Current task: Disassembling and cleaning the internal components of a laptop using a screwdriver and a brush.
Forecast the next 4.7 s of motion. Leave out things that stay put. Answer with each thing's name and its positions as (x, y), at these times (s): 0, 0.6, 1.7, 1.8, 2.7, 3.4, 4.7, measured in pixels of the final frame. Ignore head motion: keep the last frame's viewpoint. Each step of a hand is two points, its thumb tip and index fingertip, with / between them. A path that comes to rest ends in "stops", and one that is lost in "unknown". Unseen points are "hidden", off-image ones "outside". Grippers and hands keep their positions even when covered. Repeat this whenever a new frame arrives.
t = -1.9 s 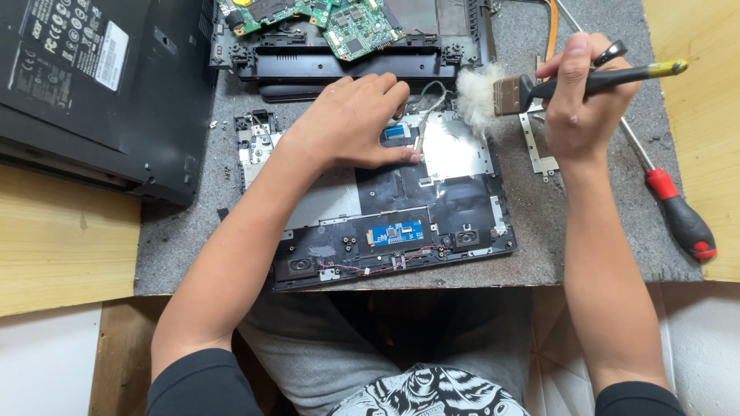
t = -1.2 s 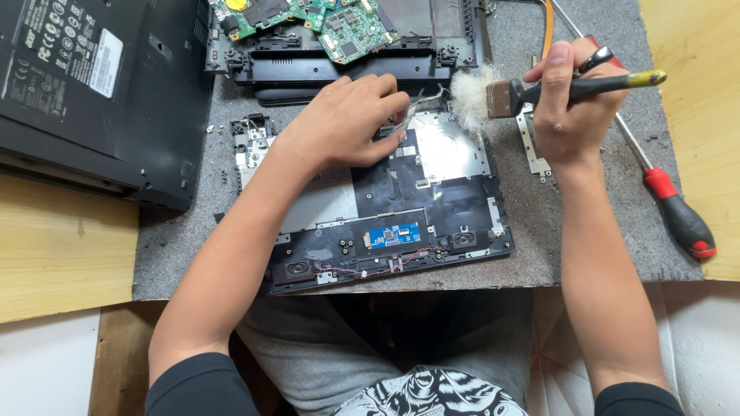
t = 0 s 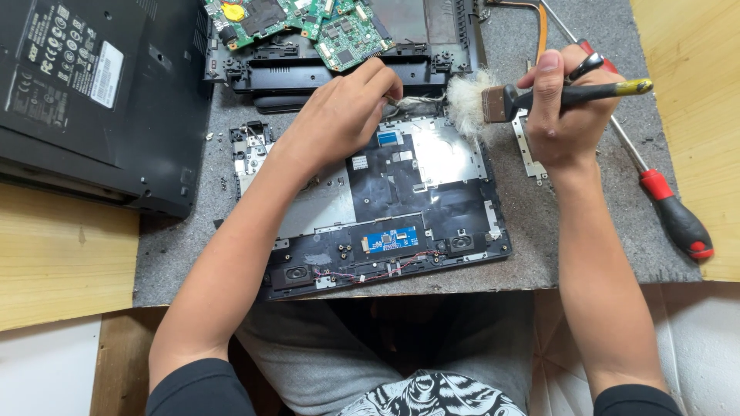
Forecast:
brush with white bristles and black handle: (527, 99) (514, 119) (562, 83) (558, 84) (503, 148) (490, 168) (536, 84)
grey display cable: (412, 104) (418, 105) (420, 112) (421, 112) (425, 111) (419, 110) (429, 112)
left hand: (373, 104)/(392, 95) (401, 114)/(388, 100) (393, 126)/(393, 113) (396, 131)/(396, 116) (399, 135)/(406, 120) (394, 131)/(398, 118) (389, 223)/(412, 112)
right hand: (549, 55)/(526, 94) (523, 69)/(510, 106) (612, 33)/(575, 65) (611, 34)/(571, 69) (485, 103)/(485, 143) (469, 144)/(496, 164) (559, 36)/(561, 76)

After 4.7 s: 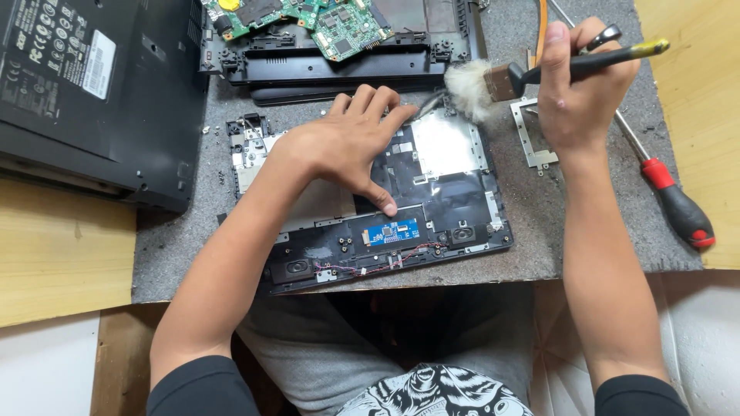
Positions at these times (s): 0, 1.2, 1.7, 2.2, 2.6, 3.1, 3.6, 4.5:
brush with white bristles and black handle: (532, 76) (537, 51) (531, 53) (530, 54) (532, 55) (537, 56) (555, 42) (603, 26)
left hand: (387, 219)/(408, 107) (374, 217)/(410, 136) (374, 203)/(415, 133) (380, 201)/(413, 131) (368, 226)/(416, 127) (382, 189)/(414, 133) (382, 186)/(406, 131) (387, 171)/(409, 131)
right hand: (554, 27)/(556, 68) (544, 26)/(552, 46) (535, 33)/(545, 51) (537, 31)/(544, 54) (540, 31)/(546, 59) (551, 32)/(552, 60) (576, 19)/(565, 44) (615, 24)/(665, 24)

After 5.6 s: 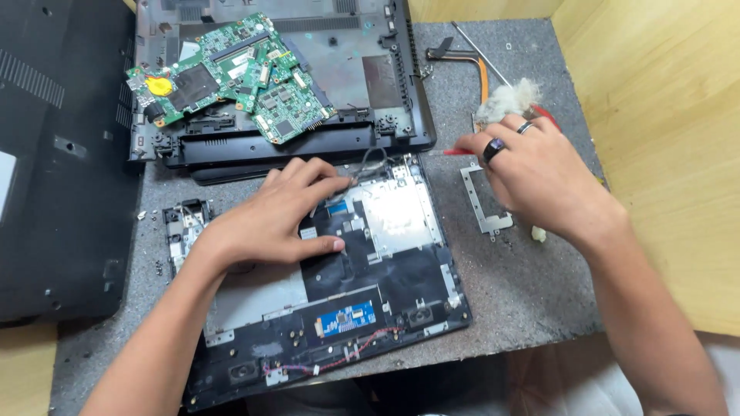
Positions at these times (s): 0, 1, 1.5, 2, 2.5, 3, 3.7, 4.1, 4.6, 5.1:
small red precision screwdriver: (460, 151) (445, 175) (440, 185) stops
left hand: (339, 245)/(349, 181) (333, 266)/(359, 209) (335, 268)/(357, 214) (338, 271)/(358, 212) (337, 273)/(358, 213) stops
right hand: (489, 162)/(465, 143) (466, 193)/(456, 186) (460, 202)/(453, 195) (457, 203)/(453, 201) (450, 202)/(447, 192) (457, 207)/(457, 209) (458, 201)/(455, 203) (451, 207)/(453, 200) (457, 200)/(462, 201) (455, 199)/(471, 207)

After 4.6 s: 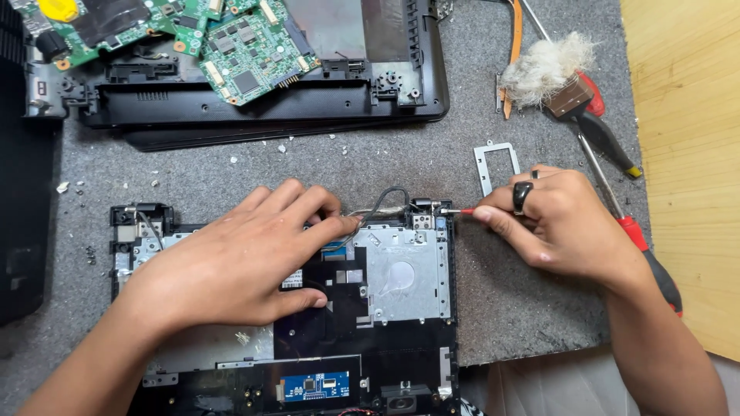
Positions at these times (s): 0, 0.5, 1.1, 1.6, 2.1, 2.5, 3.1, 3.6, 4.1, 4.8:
small red precision screwdriver: (468, 211) (465, 214) (460, 214) (491, 193) (460, 211) (458, 217) (456, 214) (473, 186) (474, 207) (472, 208)
left hand: (319, 296)/(349, 221) (319, 297)/(352, 215) (316, 294)/(351, 215) (319, 288)/(351, 207) (318, 288)/(352, 208) (318, 287)/(350, 205) (318, 288)/(352, 207) (320, 282)/(344, 198) stops
right hand: (481, 215)/(487, 217) (478, 214)/(496, 224) (471, 214)/(509, 222) (504, 197)/(504, 208) (472, 211)/(487, 210) (468, 212)/(496, 235) (465, 211)/(500, 229) (483, 193)/(480, 207) (477, 207)/(482, 198) (479, 208)/(486, 201)

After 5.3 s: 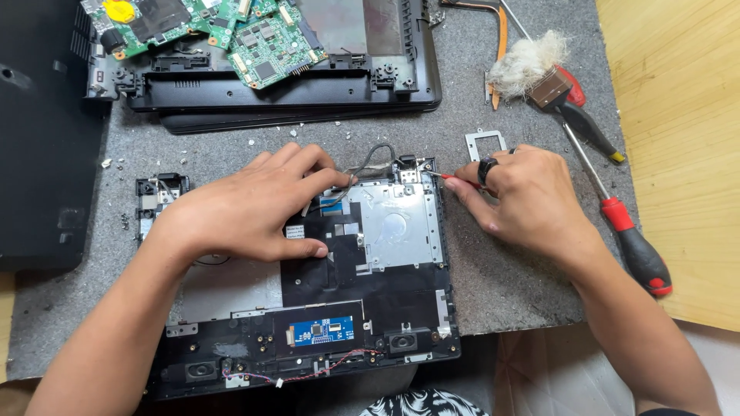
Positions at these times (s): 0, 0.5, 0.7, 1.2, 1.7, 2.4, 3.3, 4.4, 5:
small red precision screwdriver: (451, 178) (448, 177) (454, 168) (457, 165) (441, 194) (439, 344) (429, 343) (441, 354) (461, 350)
left hand: (320, 251)/(345, 178) (323, 251)/(344, 177) (320, 252)/(346, 180) (320, 250)/(333, 177) (320, 252)/(332, 179) (354, 254)/(348, 234) (366, 282)/(358, 244) stops
right hand: (455, 181)/(460, 174) (453, 173)/(462, 173) (458, 170)/(459, 169) (455, 167)/(452, 162) (444, 189)/(435, 187) (452, 341)/(440, 327) (455, 355)/(433, 335) (458, 353)/(448, 344) (468, 349)/(466, 341)

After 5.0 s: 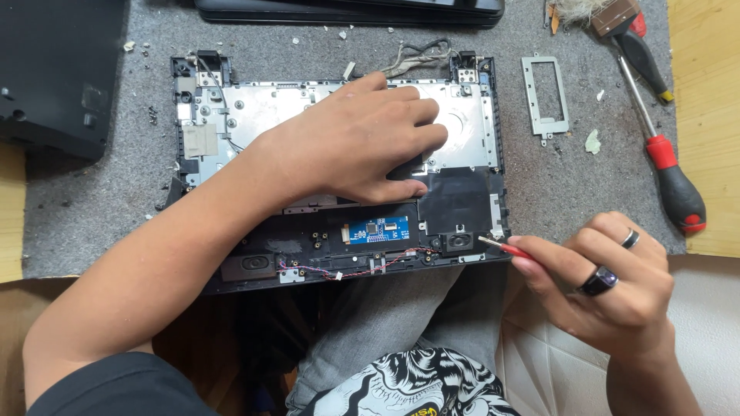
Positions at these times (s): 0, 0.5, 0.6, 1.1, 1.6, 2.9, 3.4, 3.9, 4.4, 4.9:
small red precision screwdriver: (512, 251) (507, 254) (516, 256) (509, 258) (498, 257) (495, 263) (490, 258) stops
left hand: (417, 184)/(414, 147) (412, 205)/(408, 170) (450, 228)/(440, 198) (459, 241)/(452, 226) (468, 248)/(467, 232) (463, 248)/(469, 232) (465, 247)/(477, 229) stops
right hand: (519, 251)/(521, 241) (520, 253)/(518, 247) (527, 255)/(527, 250) (518, 258)/(520, 255) (510, 260)/(509, 254) (501, 266)/(505, 258) (496, 265)/(499, 254) (494, 262)/(496, 247) (499, 263)/(501, 250) (498, 262)/(501, 252)

